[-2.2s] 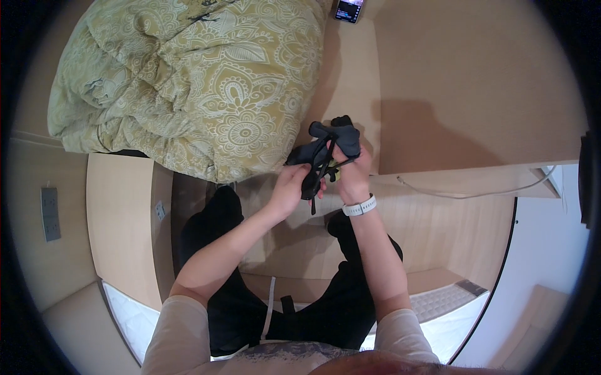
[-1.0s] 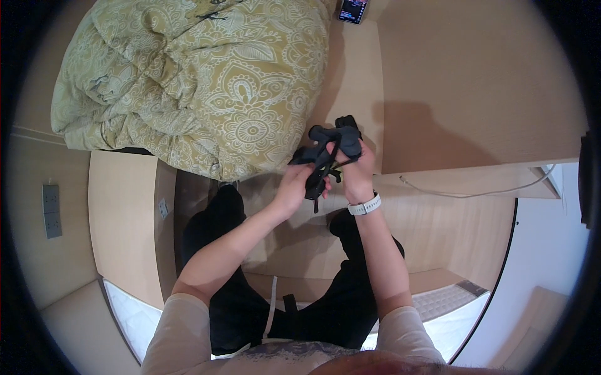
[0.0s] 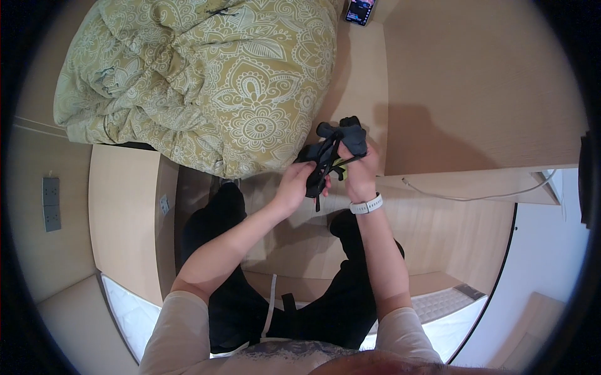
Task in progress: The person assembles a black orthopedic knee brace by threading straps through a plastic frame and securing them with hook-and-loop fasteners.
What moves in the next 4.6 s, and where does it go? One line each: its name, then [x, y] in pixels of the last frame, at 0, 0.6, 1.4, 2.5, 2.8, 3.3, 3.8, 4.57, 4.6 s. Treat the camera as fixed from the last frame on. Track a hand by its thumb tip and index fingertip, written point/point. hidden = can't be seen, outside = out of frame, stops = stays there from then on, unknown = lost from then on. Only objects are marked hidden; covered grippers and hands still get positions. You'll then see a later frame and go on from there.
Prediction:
dark gray cloth pouch: [340, 142] [329, 144] [331, 143] [341, 141] [335, 142] [328, 147] stops
right hand: [339, 143]/[342, 139] [325, 150]/[328, 142] [329, 147]/[333, 142] [341, 146]/[345, 137] [334, 148]/[338, 138] [324, 157]/[326, 147] [325, 152]/[329, 140] [322, 152]/[327, 145] [320, 155]/[324, 147]

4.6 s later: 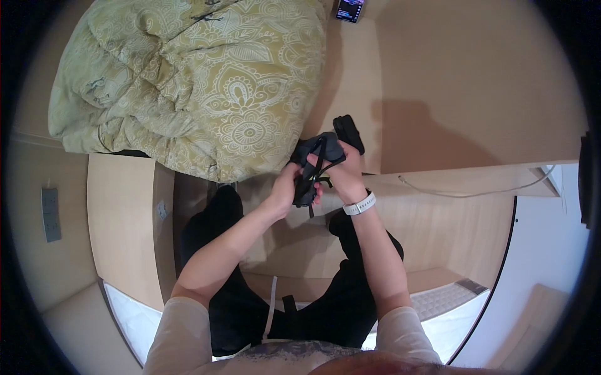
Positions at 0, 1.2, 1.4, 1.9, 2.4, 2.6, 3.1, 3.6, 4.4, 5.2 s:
dark gray cloth pouch: [319, 147] [324, 146] [318, 151] [335, 142] [327, 142] [326, 144] [321, 145] [322, 145] [327, 144] [330, 141]
left hand: [299, 161]/[314, 183] [320, 177]/[320, 193] [314, 172]/[318, 189] [307, 160]/[325, 179] [308, 166]/[325, 182] [306, 164]/[322, 181] [300, 165]/[318, 181] [301, 164]/[319, 180] [304, 163]/[321, 181] [297, 161]/[316, 174]
right hand: [313, 156]/[317, 147] [319, 154]/[323, 144] [313, 161]/[315, 150] [334, 145]/[338, 135] [324, 147]/[327, 137] [320, 148]/[324, 138] [317, 151]/[320, 143] [316, 152]/[319, 142] [320, 154]/[325, 146] [322, 147]/[326, 139]

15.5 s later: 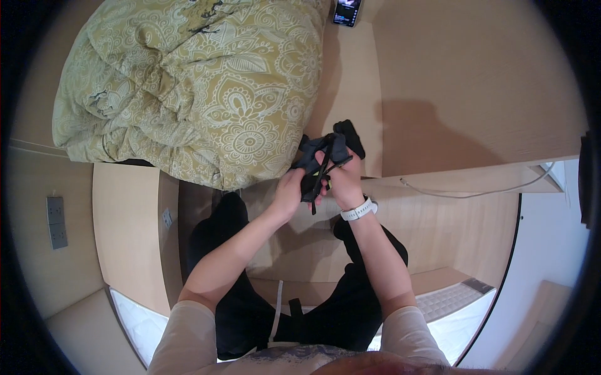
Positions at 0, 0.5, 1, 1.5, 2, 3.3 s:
dark gray cloth pouch: [323, 149] [327, 148] [330, 149] [334, 147] [336, 147] [338, 144]
right hand: [322, 155]/[324, 152] [323, 154]/[326, 147] [322, 156]/[326, 149] [328, 153]/[332, 145] [328, 152]/[332, 143] [334, 151]/[336, 142]

